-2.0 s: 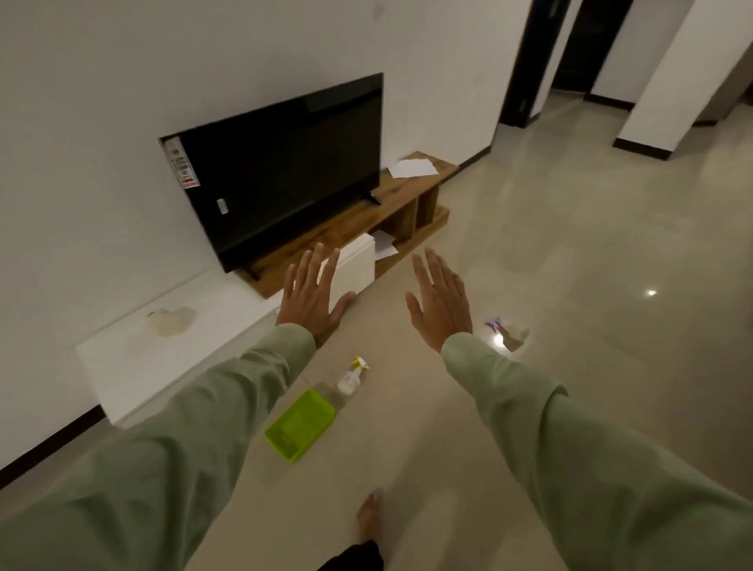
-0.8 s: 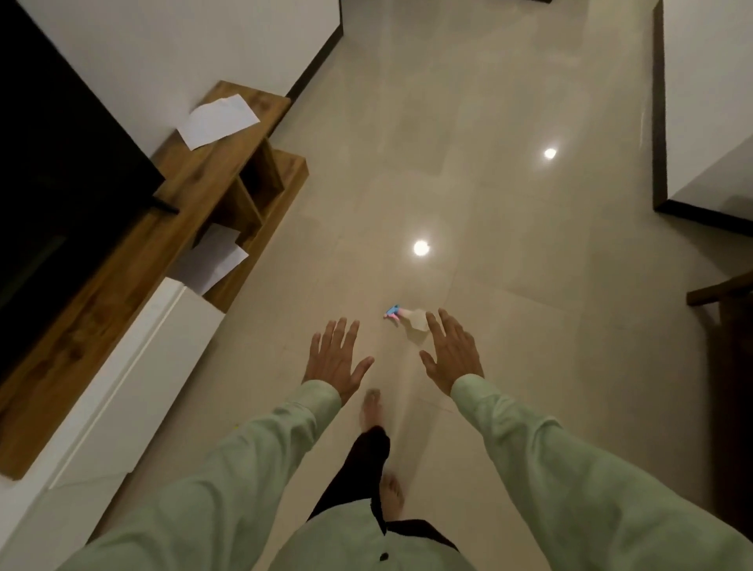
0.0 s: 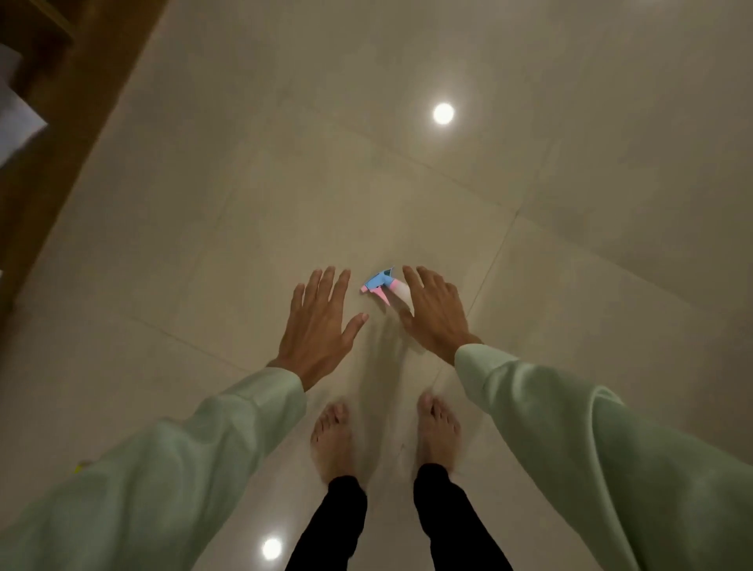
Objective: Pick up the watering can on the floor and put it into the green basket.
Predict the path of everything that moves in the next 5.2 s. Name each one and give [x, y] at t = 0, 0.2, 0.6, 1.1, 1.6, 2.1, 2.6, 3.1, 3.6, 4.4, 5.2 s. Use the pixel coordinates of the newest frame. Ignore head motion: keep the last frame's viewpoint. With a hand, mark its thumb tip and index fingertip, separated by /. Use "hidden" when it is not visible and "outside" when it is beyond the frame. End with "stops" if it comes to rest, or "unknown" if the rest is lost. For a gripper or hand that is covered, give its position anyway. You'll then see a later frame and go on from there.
spray bottle with blue and pink trigger: [400, 288] [400, 288] [398, 294] [248, 421] outside outside outside outside outside stops
spray bottle with yellow and white trigger: [84, 522] [84, 522] [84, 522] [84, 522] [84, 522] [84, 522] [84, 522] [84, 522] [84, 522] [84, 522] outside
left hand: [363, 312]/[343, 271] [372, 303]/[354, 271] [354, 323]/[331, 291] outside outside outside outside outside outside outside outside
right hand: [405, 308]/[408, 274] [398, 305]/[403, 282] [402, 306]/[402, 288] [221, 481]/[223, 448] outside outside outside outside outside outside/[63, 530] outside

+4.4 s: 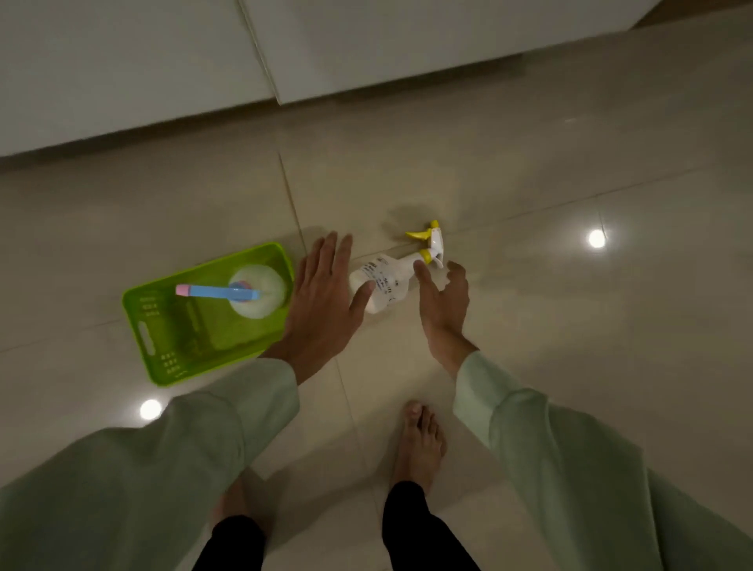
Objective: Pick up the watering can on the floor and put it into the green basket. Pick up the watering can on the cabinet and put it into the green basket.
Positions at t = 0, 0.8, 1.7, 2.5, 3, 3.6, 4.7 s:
spray bottle with yellow and white trigger: [389, 277] [382, 295] [132, 314] [159, 311] stops
left hand: [368, 281]/[344, 236] [324, 312]/[297, 266] [60, 346]/[32, 306] outside unknown
right hand: [418, 261]/[443, 262] [375, 275]/[388, 262] [101, 325]/[117, 308] [4, 350]/[45, 292] unknown

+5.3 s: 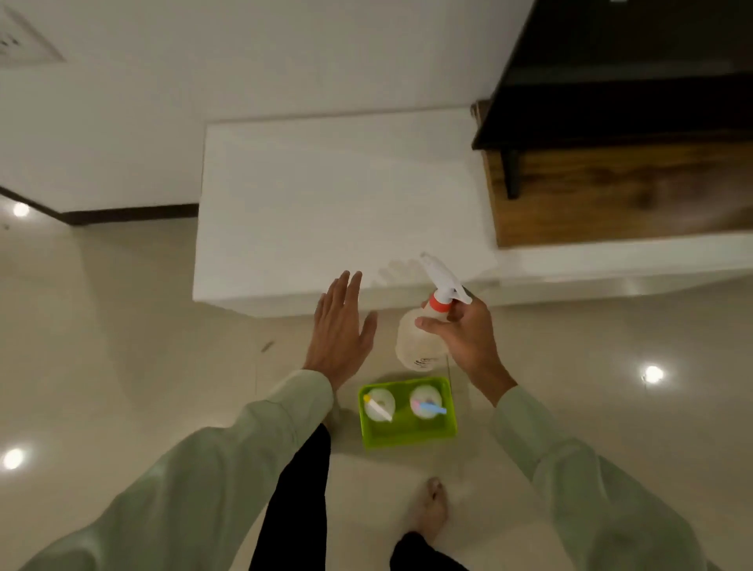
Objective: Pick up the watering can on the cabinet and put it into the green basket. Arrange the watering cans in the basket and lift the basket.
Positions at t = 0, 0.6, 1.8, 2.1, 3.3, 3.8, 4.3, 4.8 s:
spray bottle with red collar and white trigger: [425, 330] [419, 431] [410, 428] stops
left hand: [371, 310]/[355, 272] [379, 429]/[366, 398] [383, 410]/[372, 399] [382, 405]/[369, 400] [382, 402]/[377, 399] [382, 403]/[377, 399] [387, 404]/[376, 400] [383, 402]/[374, 410]
right hand: [418, 325]/[430, 303] [412, 437]/[417, 422] [428, 416]/[439, 401] [431, 400]/[432, 389] [403, 435]/[407, 424] [404, 429]/[412, 432] [419, 411]/[437, 402] [429, 398]/[437, 396]

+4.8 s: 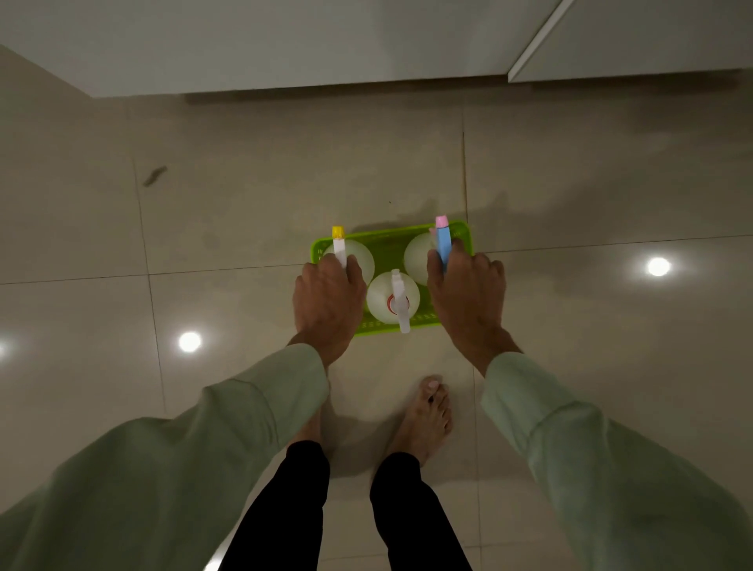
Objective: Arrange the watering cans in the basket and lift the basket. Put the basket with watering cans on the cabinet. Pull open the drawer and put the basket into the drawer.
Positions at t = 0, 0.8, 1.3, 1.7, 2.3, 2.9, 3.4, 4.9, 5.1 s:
spray bottle with blue and pink trigger: [428, 253] [428, 253] [428, 253] [428, 253] outside hidden outside stops
spray bottle with yellow and white trigger: [349, 260] [346, 265] [346, 265] [344, 266] outside hidden outside stops
green plastic basket: [392, 278] [392, 278] [392, 278] [390, 280] outside hidden outside outside outside
white drawer: [288, 42] [288, 42] [288, 42] [288, 42] [288, 42] [288, 42] hidden [304, 55] outside
left hand: [348, 255]/[334, 272] [356, 262]/[327, 233] [328, 290]/[295, 269] [312, 303]/[313, 287] outside unknown
right hand: [438, 248]/[453, 249] [447, 256]/[467, 243] [457, 284]/[463, 250] [473, 292]/[462, 268] outside unknown

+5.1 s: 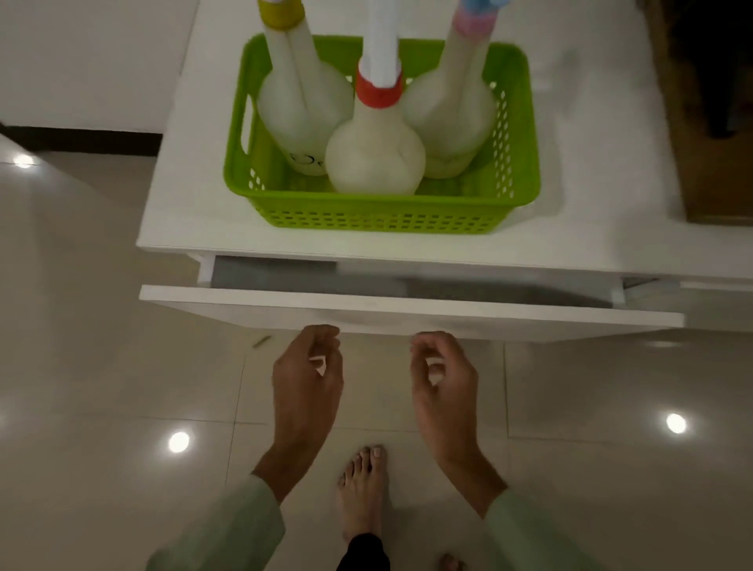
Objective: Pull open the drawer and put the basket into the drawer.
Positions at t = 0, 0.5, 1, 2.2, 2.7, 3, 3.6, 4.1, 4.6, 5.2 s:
spray bottle with blue and pink trigger: [452, 100] [452, 100] [452, 100] [452, 100] [452, 100] [458, 130] [509, 398] [474, 418] [459, 442] outside
spray bottle with yellow and white trigger: [302, 100] [302, 100] [302, 100] [302, 100] [302, 100] [300, 121] [334, 392] [367, 409] [365, 440] outside
spray bottle with red collar and white trigger: [376, 141] [376, 141] [376, 141] [376, 141] [376, 141] [376, 173] [425, 497] [420, 474] [413, 495] outside
green plastic basket: [381, 141] [381, 141] [381, 141] [381, 141] [382, 133] [384, 162] [435, 453] [424, 448] [417, 469] outside
white drawer: [406, 313] [404, 351] [402, 478] [401, 552] stops
left hand: [330, 343]/[335, 328] [365, 360]/[366, 319] [319, 507]/[357, 462] [265, 272]/[287, 227] [251, 167]/[250, 132] [218, 203]/[245, 166] [267, 456]/[278, 419] [322, 423]/[319, 409] [325, 440]/[318, 429] [303, 459]/[298, 420]
right hand: [418, 349]/[412, 341] [440, 361]/[417, 327] [459, 521]/[419, 467] [491, 269]/[491, 247] [512, 177]/[499, 142] [535, 223]/[511, 181] [550, 454]/[547, 423] [500, 436]/[500, 419] [480, 438]/[489, 429] [503, 475]/[505, 430]

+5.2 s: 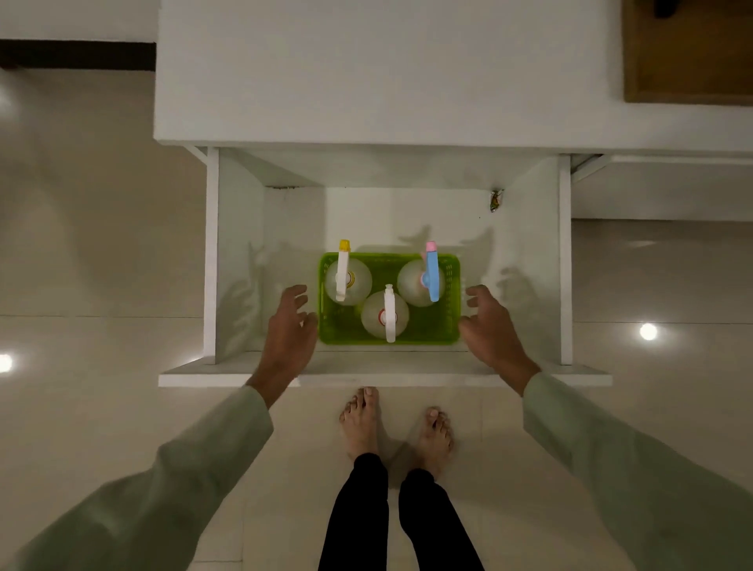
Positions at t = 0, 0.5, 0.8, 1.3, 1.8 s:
white drawer: [386, 376] [387, 374] [385, 340] [386, 254] [386, 171]
left hand: [310, 315]/[304, 290] [358, 388]/[357, 369] [358, 351]/[354, 330] [364, 252]/[350, 181] [355, 160]/[351, 125]
right hand: [464, 321]/[469, 293] [426, 378]/[422, 362] [435, 347]/[431, 335] [432, 262]/[427, 193] [437, 171]/[426, 111]

